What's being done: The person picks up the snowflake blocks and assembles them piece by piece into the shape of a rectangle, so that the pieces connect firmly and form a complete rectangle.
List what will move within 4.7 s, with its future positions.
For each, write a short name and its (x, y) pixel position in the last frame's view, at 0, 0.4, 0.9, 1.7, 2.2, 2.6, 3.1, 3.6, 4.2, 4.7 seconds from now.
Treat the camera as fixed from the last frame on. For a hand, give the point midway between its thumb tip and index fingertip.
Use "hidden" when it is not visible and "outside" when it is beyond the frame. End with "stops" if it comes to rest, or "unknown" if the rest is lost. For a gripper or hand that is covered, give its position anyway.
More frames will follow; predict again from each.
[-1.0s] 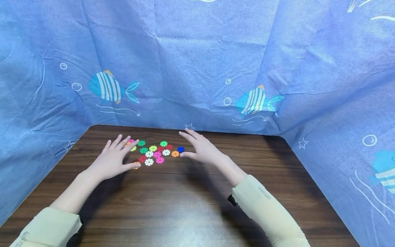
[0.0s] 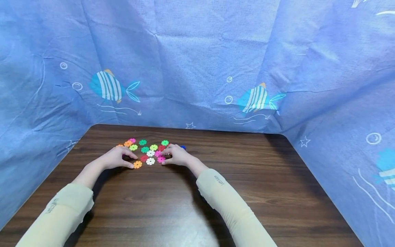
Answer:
orange snowflake block: (138, 165) (138, 164) (138, 164) (139, 161) (142, 159) (141, 159) (143, 159) (156, 157) (179, 154) (194, 155)
pink snowflake block: (161, 159) (162, 161) (159, 163) (162, 163) (160, 165) (161, 165) (166, 164) (181, 156) (202, 157) (208, 156)
left hand: (134, 164) (135, 166) (136, 165) (135, 162) (139, 160) (138, 160) (139, 160) (154, 158) (178, 156) (194, 157)
right hand: (160, 160) (160, 162) (163, 163) (165, 162) (162, 163) (161, 165) (166, 164) (180, 155) (201, 156) (207, 154)

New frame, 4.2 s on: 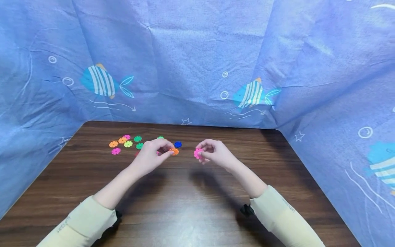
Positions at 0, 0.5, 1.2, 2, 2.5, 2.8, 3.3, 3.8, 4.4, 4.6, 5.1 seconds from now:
orange snowflake block: (174, 151) (189, 151) (194, 153) (195, 155) (196, 155) (205, 150) (208, 152) (207, 152) (205, 153) (203, 153) (200, 152)
pink snowflake block: (198, 153) (203, 152) (200, 153) (200, 156) (203, 156) (211, 153) (214, 156) (212, 155) (211, 153) stops
white snowflake block: (146, 158) (146, 158) (146, 158) (146, 158) (146, 158) (146, 158) (146, 158) (146, 157) (145, 157) (148, 152) (159, 147)
left hand: (173, 152) (190, 153) (195, 154) (196, 157) (195, 158) (180, 151) (154, 147) (146, 156) (144, 157) (146, 152) (158, 146)
right hand: (197, 152) (203, 150) (200, 151) (200, 154) (201, 153) (210, 150) (209, 153) (207, 153) (202, 155) (202, 154) (199, 153)

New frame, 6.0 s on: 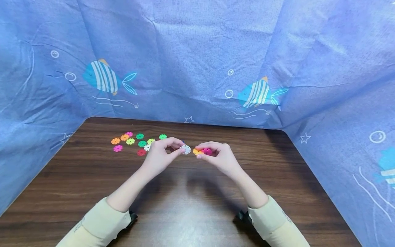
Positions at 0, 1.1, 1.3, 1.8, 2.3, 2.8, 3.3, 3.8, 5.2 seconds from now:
orange snowflake block: (197, 151) (197, 156) (198, 157) (208, 153) (214, 151) (215, 149) (213, 148) (213, 148) (210, 151)
pink snowflake block: (207, 151) (206, 156) (207, 156) (216, 150) (222, 151) (224, 151) (221, 149) (221, 150) (218, 154)
white snowflake block: (186, 150) (189, 155) (190, 156) (199, 153) (205, 151) (207, 147) (205, 146) (205, 147) (201, 151)
red snowflake block: (141, 152) (141, 152) (141, 152) (141, 152) (141, 152) (141, 152) (141, 152) (141, 154) (180, 147)
left hand: (184, 149) (190, 155) (191, 155) (179, 149) (155, 147) (141, 150) (142, 154) (142, 156) (181, 144)
right hand: (196, 153) (195, 157) (196, 158) (205, 154) (209, 151) (211, 151) (209, 150) (208, 151) (203, 154)

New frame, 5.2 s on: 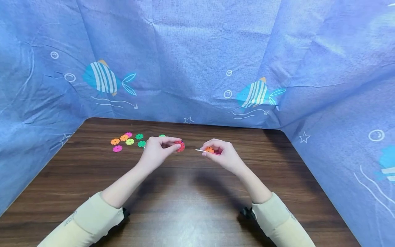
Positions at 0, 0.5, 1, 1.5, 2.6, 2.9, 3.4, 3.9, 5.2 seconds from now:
orange snowflake block: (209, 150) (206, 151) (206, 151) hidden (219, 148) (222, 148) (220, 147) (220, 150) (217, 149)
pink snowflake block: (217, 154) (213, 153) (212, 154) (211, 153) (227, 151) (229, 152) (227, 149) (226, 150) (222, 150)
white snowflake block: (201, 150) (196, 151) (195, 151) (194, 152) (211, 148) (214, 150) (212, 147) (212, 150) (209, 151)
red snowflake block: (180, 146) (186, 148) (186, 149) (188, 150) (204, 147) (207, 148) (205, 147) (204, 149) (201, 151)
white snowflake block: (147, 148) (147, 148) (147, 148) (147, 148) (147, 148) (147, 148) (147, 149) (146, 153) (159, 147)
left hand: (180, 144) (186, 147) (186, 147) (188, 148) (154, 138) (148, 141) (148, 150) (146, 154) (159, 146)
right hand: (202, 153) (198, 154) (197, 154) (195, 154) (213, 149) (215, 150) (213, 149) (213, 153) (205, 150)

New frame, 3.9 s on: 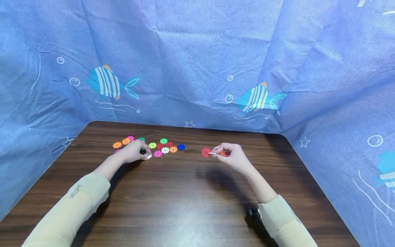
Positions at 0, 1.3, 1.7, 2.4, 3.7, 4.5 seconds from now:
orange snowflake block: (222, 153) (218, 152) (215, 152) (213, 154) (213, 155) (223, 151)
pink snowflake block: (227, 154) (224, 154) (221, 154) (218, 155) (218, 156) hidden
red snowflake block: (206, 152) (202, 154) (199, 153) (197, 154) (198, 155) (208, 151)
white snowflake block: (147, 156) (161, 150) (173, 148) (188, 153) (192, 152) (202, 148)
left hand: (148, 157) (161, 149) (173, 146) (186, 152) (190, 152) (163, 144)
right hand: (214, 156) (206, 153) (203, 154) (200, 156) (200, 158) (211, 151)

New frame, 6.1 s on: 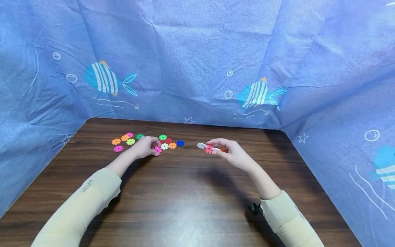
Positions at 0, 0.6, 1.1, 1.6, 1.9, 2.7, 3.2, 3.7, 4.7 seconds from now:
white snowflake block: (216, 150) (215, 150) (213, 151) (209, 152) (208, 154) hidden hidden hidden hidden
red snowflake block: (209, 149) (208, 148) (206, 150) (202, 152) (201, 154) hidden hidden (210, 151) (210, 151)
white snowflake block: (202, 145) (202, 145) (199, 147) (195, 148) (195, 150) (195, 152) (199, 148) (204, 146) (205, 147)
pink snowflake block: (157, 150) (167, 143) (176, 143) (184, 145) (186, 147) (189, 150) (191, 146) (197, 144) (197, 145)
left hand: (158, 151) (168, 143) (177, 141) (185, 143) (188, 146) (190, 149) (182, 137) (168, 136) (164, 147)
right hand: (210, 148) (210, 148) (207, 150) (203, 152) (202, 155) (200, 156) (204, 153) (208, 149) (207, 150)

